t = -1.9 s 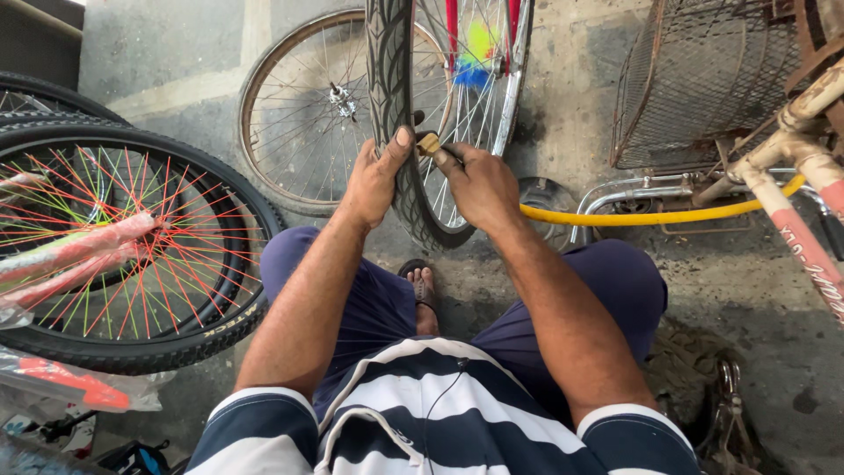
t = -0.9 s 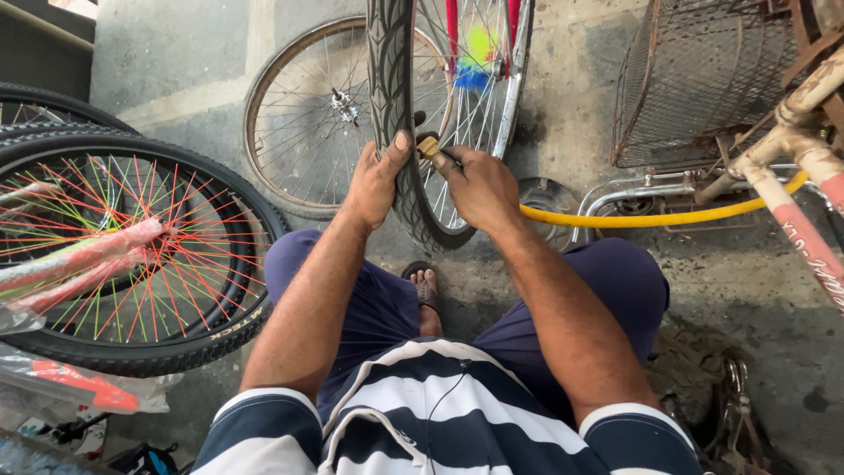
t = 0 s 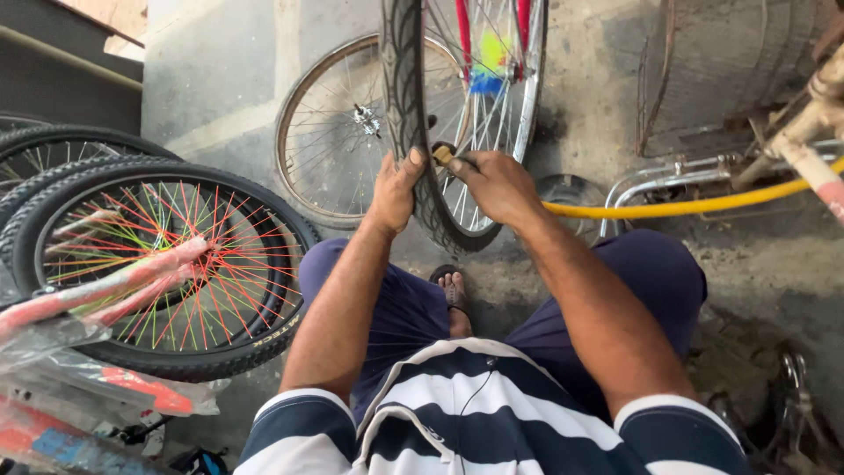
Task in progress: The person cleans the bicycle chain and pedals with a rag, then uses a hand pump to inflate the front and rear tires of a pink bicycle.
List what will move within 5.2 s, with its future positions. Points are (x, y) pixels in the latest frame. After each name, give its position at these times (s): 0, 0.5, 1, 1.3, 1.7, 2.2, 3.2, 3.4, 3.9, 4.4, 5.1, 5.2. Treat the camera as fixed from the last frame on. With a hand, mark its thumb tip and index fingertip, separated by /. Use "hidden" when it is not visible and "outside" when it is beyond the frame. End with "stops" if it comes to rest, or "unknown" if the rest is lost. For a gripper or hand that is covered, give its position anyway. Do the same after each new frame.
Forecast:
brass air nozzle with yellow hose: (444, 156) (446, 156) (451, 152) (458, 149) (501, 130) (585, 154) (638, 141) (644, 129) (639, 127) (641, 132) (659, 135) (660, 136)
pink bicycle: (468, 73) (466, 73) (470, 68) (471, 68) (493, 59) (527, 52) (518, 49) (511, 50) (512, 50) stops
left hand: (418, 151)/(429, 144) (427, 153)/(420, 126) (434, 148)/(430, 122) (439, 141)/(434, 115) (435, 175)/(462, 187) (519, 196)/(540, 191) (554, 211)/(565, 177) (583, 209)/(543, 124) (597, 221)/(550, 114) (597, 226)/(560, 120) (593, 230)/(563, 125) (595, 230)/(564, 126)
right hand: (450, 163)/(458, 167) (450, 165)/(462, 173) (455, 159)/(465, 169) (460, 154)/(469, 161) (507, 143)/(518, 130) (583, 169)/(592, 157) (648, 164)/(655, 139) (644, 141)/(659, 116) (645, 114)/(649, 122) (640, 118)/(648, 137) (655, 118)/(665, 131) (656, 119)/(667, 130)

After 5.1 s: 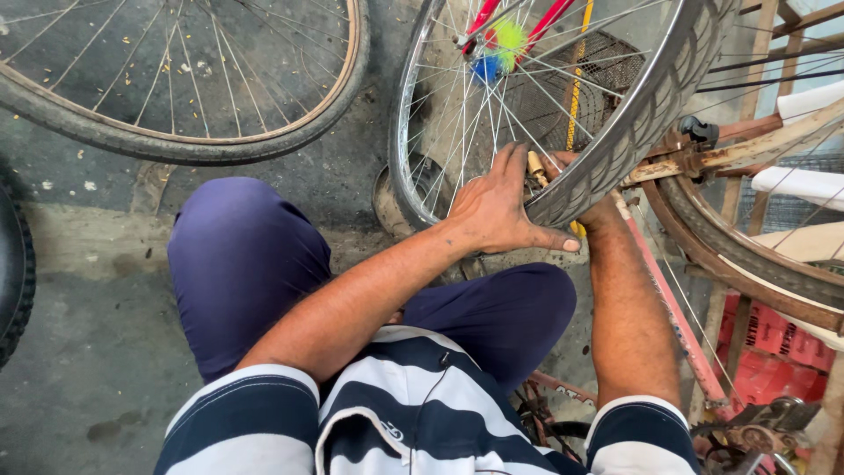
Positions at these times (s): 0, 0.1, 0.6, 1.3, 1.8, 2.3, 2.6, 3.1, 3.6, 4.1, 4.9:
brass air nozzle with yellow hose: (535, 166) (535, 167) (531, 173) (522, 171) (522, 146) (545, 203) (486, 208) (481, 206) (477, 202) stops
pink bicycle: (525, 59) (525, 61) (523, 63) (523, 65) (519, 55) outside outside outside outside outside outside
left hand: (567, 254)/(514, 142) (567, 254)/(513, 142) (572, 250)/(514, 154) (558, 241)/(516, 157) (514, 181)/(489, 140) (456, 130)/(462, 120) (458, 123)/(473, 101) (478, 114)/(485, 114) (482, 111)/(483, 123) (486, 114)/(483, 126) (473, 116)/(477, 127)
right hand: (545, 156)/(534, 163) (544, 157)/(534, 162) (538, 164)/(529, 169) (532, 164)/(521, 169) (535, 154)/(528, 148) (530, 202)/(555, 182) (475, 208)/(502, 189) (467, 210)/(493, 189) (463, 207)/(489, 186) stops

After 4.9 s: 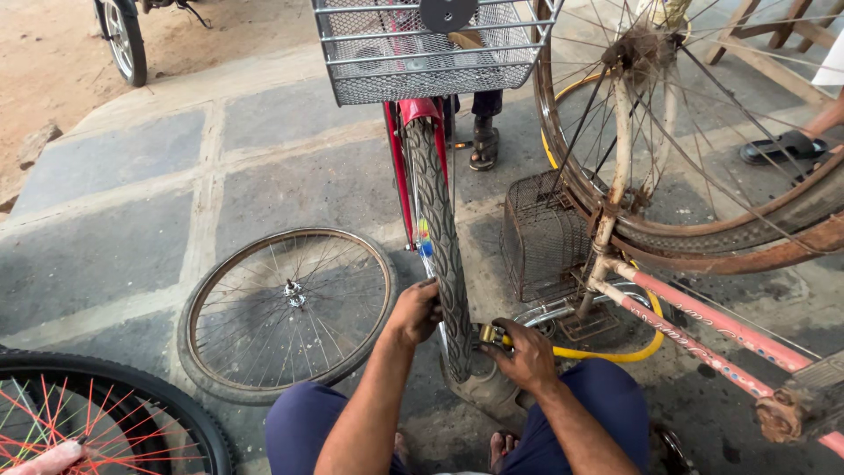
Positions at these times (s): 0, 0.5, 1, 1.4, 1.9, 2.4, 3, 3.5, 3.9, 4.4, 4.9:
brass air nozzle with yellow hose: (492, 335) (491, 336) (491, 337) (496, 343) (492, 340) (492, 341) (505, 344) (523, 348) (530, 351) (528, 347) (550, 337)
pink bicycle: (422, 142) (420, 141) (416, 142) (429, 184) (426, 129) (424, 132) (422, 171) (419, 238) (418, 271) (352, 248) (352, 248)
left hand: (444, 279)/(449, 283) (441, 274)/(445, 281) (440, 260)/(443, 265) (444, 293)/(446, 287) (443, 292)/(444, 284) (443, 296)/(442, 290) (464, 314)/(476, 311) (475, 319)/(491, 316) (482, 318)/(492, 312) (449, 338)/(430, 296) (393, 288)/(401, 287)
right hand: (480, 345)/(495, 318) (480, 346)/(496, 319) (480, 347)/(495, 319) (489, 355)/(502, 331) (484, 351)/(496, 323) (486, 354)/(497, 325) (496, 355)/(509, 328) (511, 357)/(527, 331) (515, 359)/(530, 334) (517, 355)/(528, 331) (536, 344)/(550, 324)

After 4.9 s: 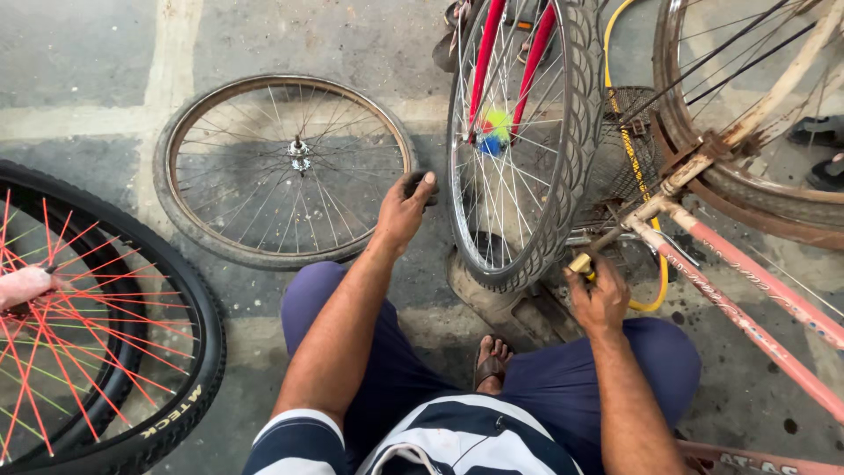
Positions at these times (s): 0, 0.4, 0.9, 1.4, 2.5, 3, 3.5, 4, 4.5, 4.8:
brass air nozzle with yellow hose: (580, 265) (583, 272) (577, 275) (573, 278) (565, 282) (567, 281) (566, 283) (569, 276) stops
left hand: (431, 177)/(433, 178) (415, 176)/(416, 170) (410, 176)/(408, 169) (372, 165)/(373, 165) (382, 165)/(384, 166) (384, 167)/(388, 167) (410, 178)/(412, 175) (400, 171)/(404, 169) (351, 127)/(378, 126) (327, 127)/(352, 130)
right hand: (564, 268)/(583, 253) (565, 276)/(588, 256) (563, 281)/(581, 260) (557, 284)/(576, 264) (549, 288)/(569, 268) (550, 287)/(570, 267) (550, 287)/(569, 269) (554, 280)/(572, 262) stops

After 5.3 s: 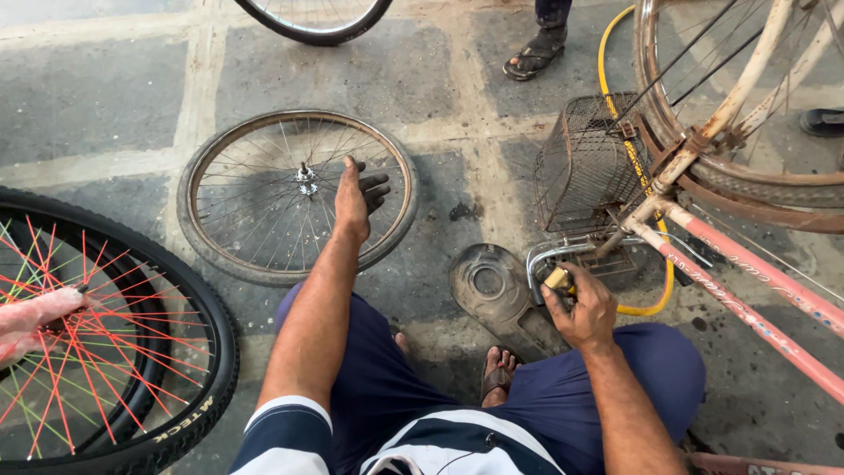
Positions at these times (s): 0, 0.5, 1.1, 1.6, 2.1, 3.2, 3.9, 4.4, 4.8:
brass air nozzle with yellow hose: (558, 278) (559, 280) (555, 281) (554, 270) (555, 272) (553, 268) (576, 276) (661, 175) (581, 225)
pink bicycle: (314, 16) (314, 16) (314, 16) (314, 16) (314, 16) (314, 16) (490, 139) (472, 116) (460, 104)
left hand: (345, 154)/(365, 158) (349, 153)/(369, 158) (346, 153)/(359, 163) (345, 155)/(349, 165) (320, 157)/(328, 161) (430, 194)/(425, 180) (509, 257)/(492, 231) (512, 272)/(497, 229) (494, 260)/(508, 234)
right hand: (545, 286)/(562, 265) (545, 287)/(563, 266) (540, 288)/(558, 266) (544, 279)/(561, 258) (545, 282)/(568, 259) (543, 276)/(561, 266) (557, 273)/(581, 264) (621, 176)/(627, 175) (549, 214)/(580, 186)

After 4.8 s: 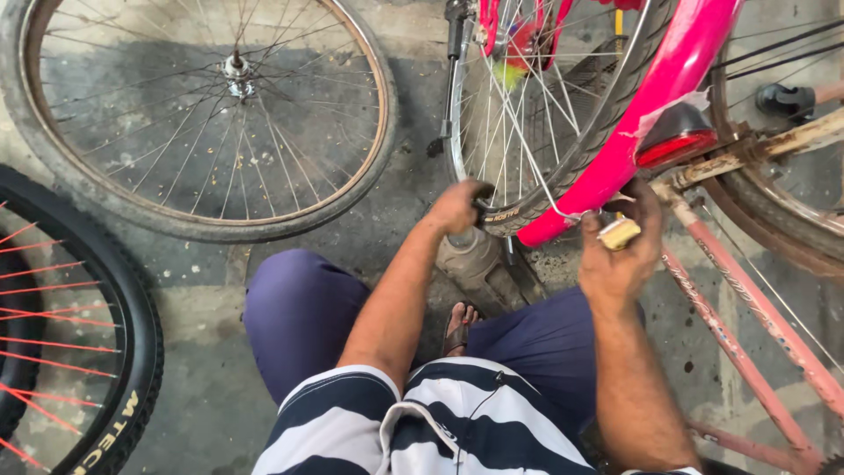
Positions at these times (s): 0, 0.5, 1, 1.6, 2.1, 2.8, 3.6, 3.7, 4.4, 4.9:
brass air nozzle with yellow hose: (618, 234) (560, 238) (592, 246) (562, 265) (592, 272) (549, 283) (545, 308) (580, 314) (536, 253) (509, 215)
pink bicycle: (574, 86) (578, 77) (585, 87) (561, 125) (570, 131) (573, 133) (572, 161) (570, 164) (569, 185) (570, 189)
left hand: (470, 210)/(490, 182) (485, 169)/(461, 157) (483, 144)/(483, 160) (443, 163)/(434, 167) (488, 150)/(483, 162) (493, 210)/(494, 208) (478, 229)/(473, 222) (480, 232)/(481, 225) (480, 235)/(481, 226) (480, 217)/(468, 217)
right hand: (584, 211)/(629, 185) (530, 232)/(555, 214) (547, 234)/(584, 201) (526, 255)/(556, 231) (542, 260)/(581, 229) (518, 274)/(550, 255) (519, 300)/(550, 279) (543, 297)/(580, 277) (520, 261)/(524, 239) (505, 211)/(516, 201)

